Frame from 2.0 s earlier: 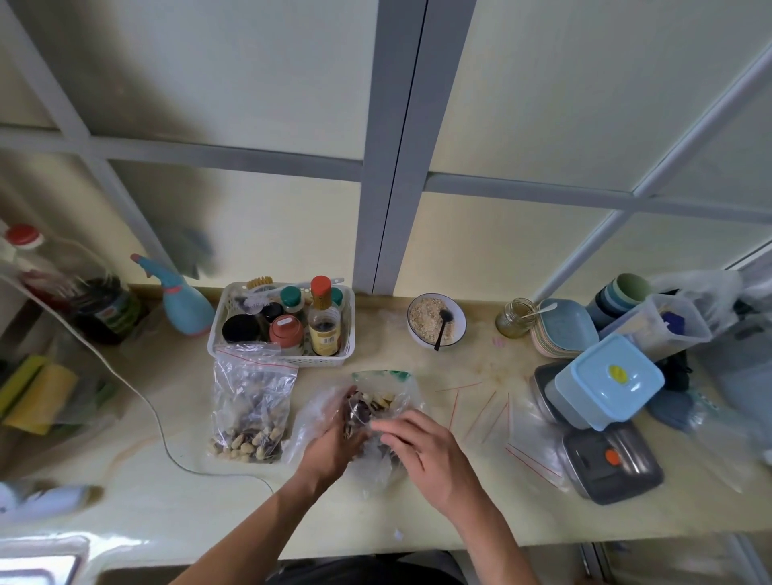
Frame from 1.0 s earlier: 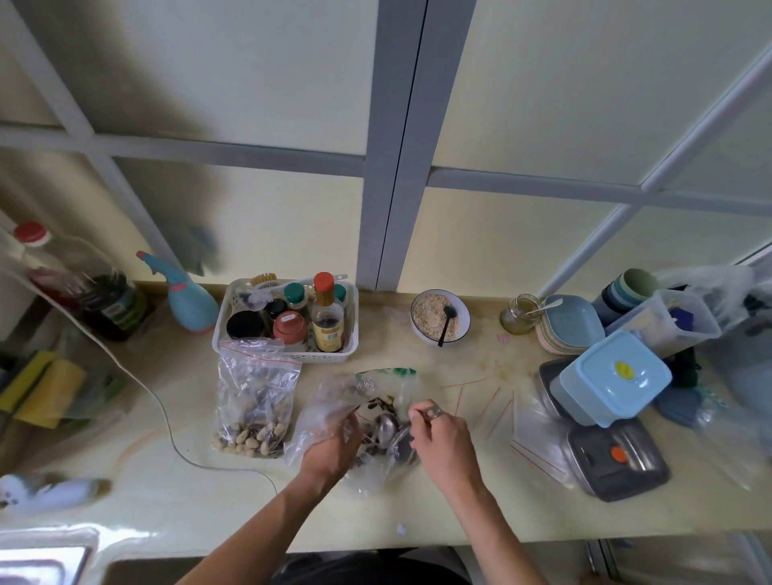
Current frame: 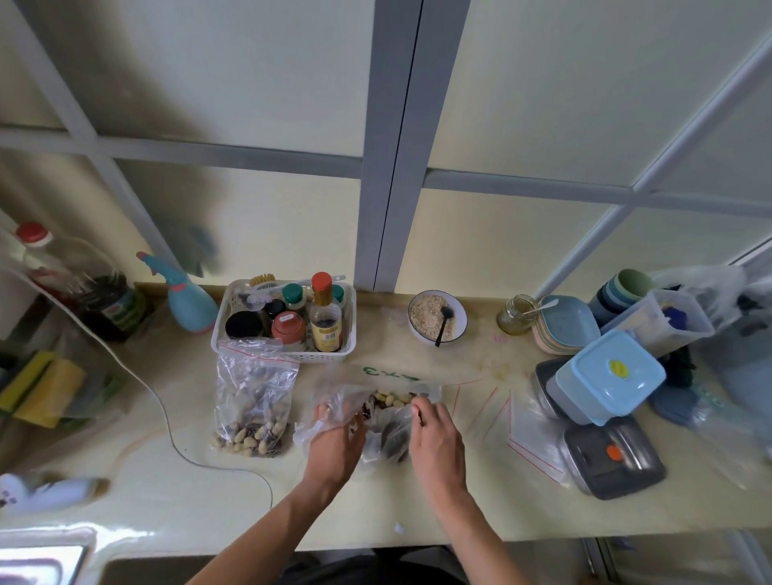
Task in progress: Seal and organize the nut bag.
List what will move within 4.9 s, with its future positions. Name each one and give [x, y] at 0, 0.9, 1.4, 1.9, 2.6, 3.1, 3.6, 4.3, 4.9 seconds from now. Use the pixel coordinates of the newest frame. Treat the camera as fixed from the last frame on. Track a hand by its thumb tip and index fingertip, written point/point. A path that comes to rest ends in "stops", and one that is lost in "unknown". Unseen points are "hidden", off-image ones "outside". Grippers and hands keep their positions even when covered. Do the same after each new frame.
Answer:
metal spoon: [413, 413] [378, 392] [405, 395] [416, 408] [394, 409] [386, 403] [401, 433] [411, 402] [389, 401]
thin plastic bag with green print: [384, 425] [384, 425] [384, 425] [384, 425] [384, 425] [374, 422] [369, 424] [369, 426] [364, 416]
clear zip bag of nuts: [332, 416] [318, 409] [318, 412] [320, 414] [312, 413] [307, 407] [301, 405] [301, 405] [315, 379]
left hand: [362, 421]/[364, 412] [350, 418]/[347, 402] [353, 416]/[345, 398] [369, 428]/[365, 427] [360, 424]/[355, 415] [340, 408]/[338, 403] [338, 407]/[336, 404] [335, 407]/[333, 406] [358, 401]/[347, 394]
right hand: [417, 414]/[413, 412] [388, 386]/[379, 387] [431, 389]/[413, 393] [445, 397]/[425, 405] [412, 417]/[400, 414] [395, 412]/[382, 405] [406, 435]/[398, 449] [412, 398]/[410, 415] [389, 398]/[382, 412]

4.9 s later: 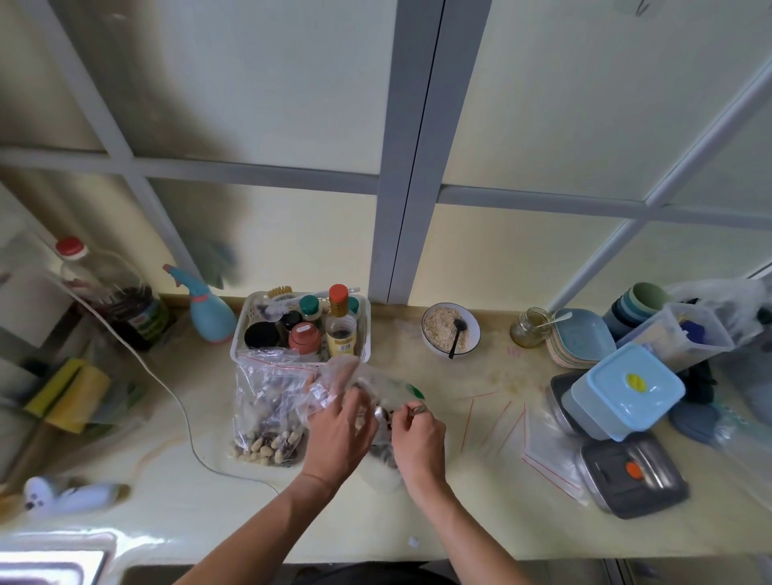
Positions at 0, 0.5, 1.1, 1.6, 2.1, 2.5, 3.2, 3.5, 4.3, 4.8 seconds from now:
metal spoon: [404, 411] [444, 442] [470, 432] [437, 438] [463, 421] [472, 412] [423, 410] [431, 416] [457, 412] [456, 438]
thin plastic bag with green print: [381, 425] [382, 413] [404, 417] [408, 448] stops
clear zip bag of nuts: [332, 388] [385, 409] [396, 410] [346, 429] [349, 418] [349, 420] [348, 411] [345, 415] [347, 416] [351, 420]
left hand: [374, 410]/[363, 404] [425, 448]/[420, 441] [448, 450]/[435, 449] [390, 431]/[389, 425] [398, 436]/[393, 434] [398, 437]/[395, 432] [394, 424]/[393, 407] [390, 426]/[393, 413] [395, 428]/[391, 425] [376, 409]/[366, 418]
right hand: [404, 409]/[397, 422] [383, 461]/[404, 449] [451, 426]/[436, 435] [450, 431]/[432, 430] [496, 409]/[470, 413] [519, 400]/[489, 410] [440, 407]/[424, 411] [440, 409]/[429, 420] [475, 412]/[462, 423] [470, 441]/[456, 443]

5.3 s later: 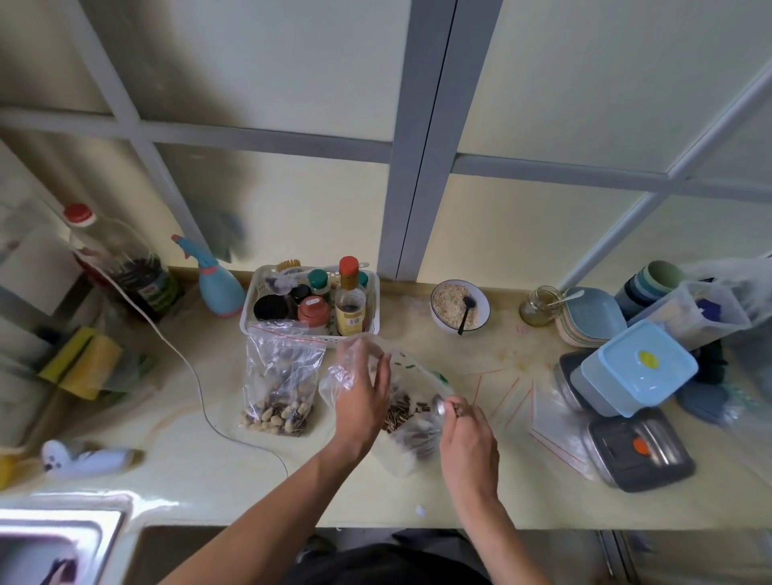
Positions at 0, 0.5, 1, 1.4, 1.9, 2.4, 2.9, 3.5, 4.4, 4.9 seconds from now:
metal spoon: [449, 408] [441, 407] [427, 417] [466, 424] [442, 400] [474, 378] [469, 380] [471, 358] [483, 357] [415, 379]
thin plastic bag with green print: [410, 416] [404, 419] [418, 406] [423, 387] [417, 396] [433, 396] [411, 406] [411, 406] [411, 406] [407, 412]
clear zip bag of nuts: [356, 376] [352, 380] [386, 368] [405, 374] [384, 355] [384, 370] [349, 392] [355, 401] [341, 401] [340, 381]
left hand: [387, 361]/[379, 348] [379, 361]/[375, 362] [421, 375]/[419, 374] [443, 389]/[440, 387] [414, 357]/[411, 358] [407, 354]/[406, 351] [347, 384]/[363, 391] [403, 409]/[406, 409] [386, 399]/[377, 398] [392, 383]/[389, 382]
right hand: [454, 405]/[448, 408] [454, 402]/[448, 407] [433, 414]/[432, 426] [451, 418]/[440, 431] [434, 392]/[423, 391] [494, 368]/[474, 377] [493, 370]/[476, 379] [508, 339]/[483, 353] [510, 346]/[488, 360] [426, 374]/[415, 378]

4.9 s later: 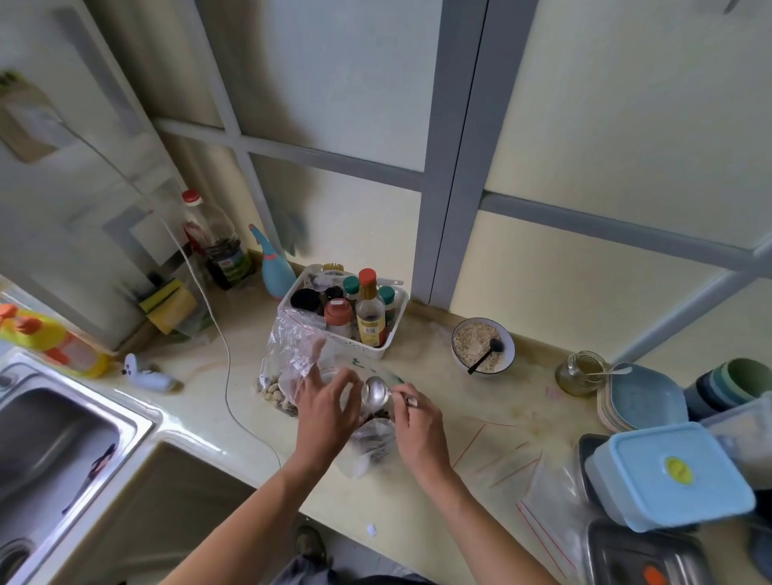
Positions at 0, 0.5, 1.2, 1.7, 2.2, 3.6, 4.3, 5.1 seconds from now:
metal spoon: [390, 396] [403, 393] [420, 391] [416, 417] [449, 390] [461, 370] [439, 376] [440, 407]
thin plastic bag with green print: [368, 422] [365, 409] [374, 381] [352, 391] [380, 388] [403, 413] stops
clear zip bag of nuts: [314, 372] [318, 355] [375, 379] [377, 395] [393, 386] [360, 382] stops
left hand: [362, 390]/[357, 388] [365, 383]/[359, 386] [409, 433]/[406, 424] [403, 446]/[405, 434] [432, 443]/[429, 436] [407, 414]/[407, 413] [401, 403]/[398, 401] [402, 396]/[393, 400]
right hand: [401, 394]/[391, 395] [368, 392]/[365, 386] [414, 386]/[398, 405] [389, 415]/[371, 409] [433, 387]/[420, 400] [499, 345]/[468, 365] [450, 380]/[442, 388] [443, 389]/[441, 408]

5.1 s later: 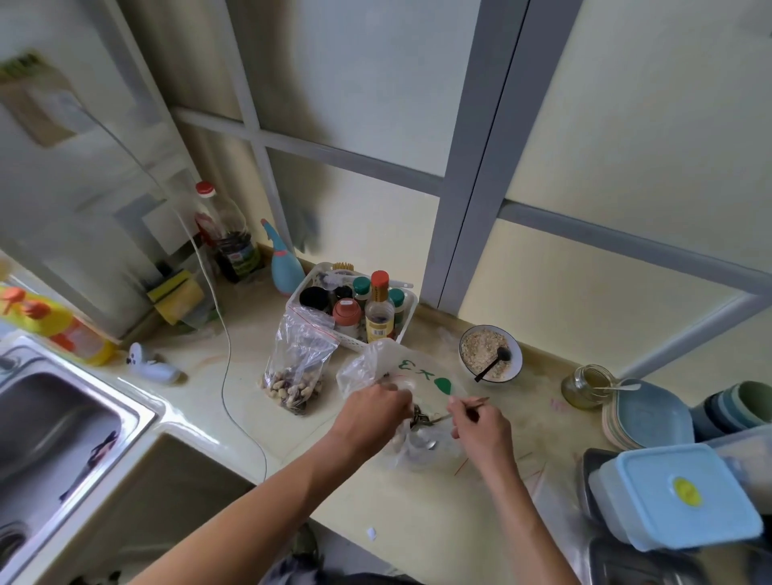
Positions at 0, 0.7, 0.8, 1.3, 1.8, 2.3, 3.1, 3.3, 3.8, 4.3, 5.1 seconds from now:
metal spoon: [449, 415] [404, 385] [402, 387] [404, 397] [400, 417] [427, 452] [364, 441] [365, 443] [369, 442] [374, 442] [367, 438]
thin plastic bag with green print: [422, 410] [422, 410] [422, 410] [422, 410] [422, 410] [422, 410] [382, 426] stops
clear zip bag of nuts: [368, 380] [304, 399] [292, 402] [281, 398] [272, 377] [275, 385] stops
empty clear zip bag with red strip: [557, 519] [557, 519] [557, 519] [557, 519] [557, 519] [557, 519] [557, 519] [557, 531] [551, 513] [538, 506] [517, 496]
left hand: [412, 402]/[402, 405] [306, 313]/[292, 337] [287, 321]/[272, 344] [288, 345]/[283, 356] [310, 330]/[311, 332] [400, 444]/[397, 439] [382, 470]/[393, 445] [372, 472]/[386, 457] [382, 468]/[395, 457] [360, 454]/[380, 441] [376, 460]/[396, 460]
right hand: [453, 397]/[450, 415] [395, 394]/[394, 406] [391, 393]/[392, 398] [390, 395]/[393, 403] [388, 420]/[390, 419] [394, 432]/[393, 426] [508, 485]/[522, 469] [508, 491]/[547, 488] [532, 511]/[530, 510] [527, 535]/[534, 522] [527, 514]/[515, 522]

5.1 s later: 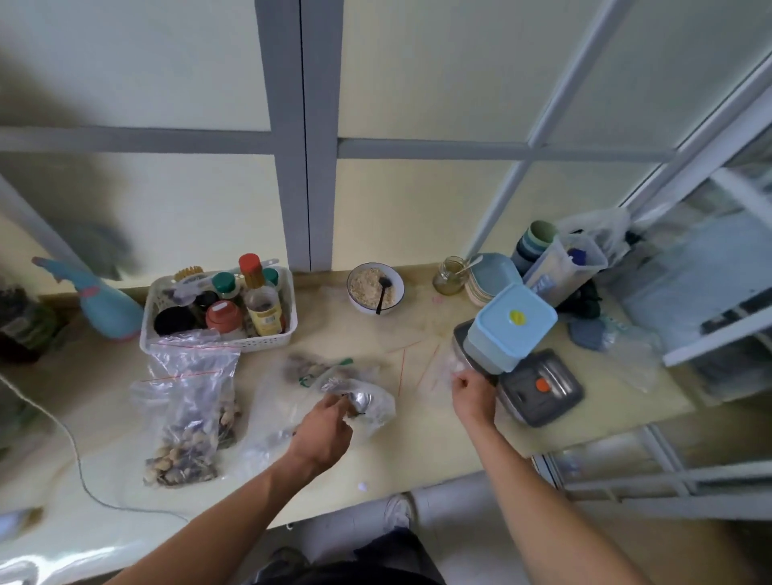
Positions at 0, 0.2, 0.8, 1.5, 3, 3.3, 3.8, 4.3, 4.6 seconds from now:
empty clear zip bag with red strip: [452, 376] [454, 379] [454, 378] [441, 392] [420, 431] [401, 392] [323, 367] [260, 368] [259, 392]
left hand: [339, 426]/[355, 414] [339, 429]/[358, 418] [434, 419]/[425, 399] [414, 413]/[419, 413] [401, 408]/[409, 421] [387, 350]/[396, 361] [315, 335]/[325, 351] [250, 373]/[255, 398] [249, 372]/[260, 385]
right hand: [462, 384]/[458, 395] [451, 393]/[444, 398] [437, 374]/[444, 387] [463, 361]/[453, 360] [415, 416]/[409, 420] [395, 350]/[390, 357] [323, 344]/[324, 349] [286, 336]/[282, 331] [258, 358]/[247, 363]

